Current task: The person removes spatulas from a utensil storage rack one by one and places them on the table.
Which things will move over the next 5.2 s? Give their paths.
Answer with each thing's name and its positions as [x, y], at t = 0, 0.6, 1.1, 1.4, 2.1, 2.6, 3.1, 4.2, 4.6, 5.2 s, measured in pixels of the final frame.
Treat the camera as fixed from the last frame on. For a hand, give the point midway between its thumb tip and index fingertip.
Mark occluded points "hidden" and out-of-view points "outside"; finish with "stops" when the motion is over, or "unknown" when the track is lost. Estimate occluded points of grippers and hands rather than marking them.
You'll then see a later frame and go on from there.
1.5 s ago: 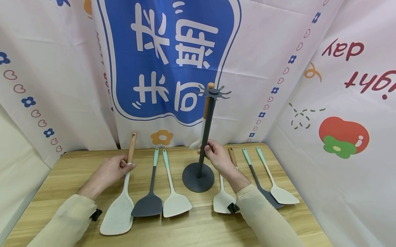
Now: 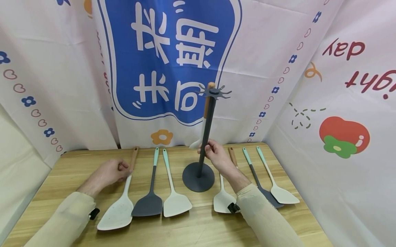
white spatula with wooden handle: [204, 123] [204, 123] [204, 123] [204, 123] [204, 123] [204, 123] [204, 123] [197, 121] [188, 122] [171, 124]
left hand: [125, 169] [137, 150] [152, 141] [161, 137] [181, 123] [194, 118] [202, 116] [194, 112] [186, 113] [167, 115]

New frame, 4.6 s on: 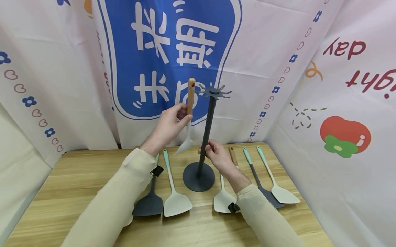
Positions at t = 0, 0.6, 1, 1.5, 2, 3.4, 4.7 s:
white spatula with wooden handle: [189, 122] [171, 123] [157, 126] [140, 132] [125, 139] [98, 171] [94, 194]
left hand: [186, 113] [168, 115] [153, 117] [136, 120] [120, 126] [96, 147] [96, 165]

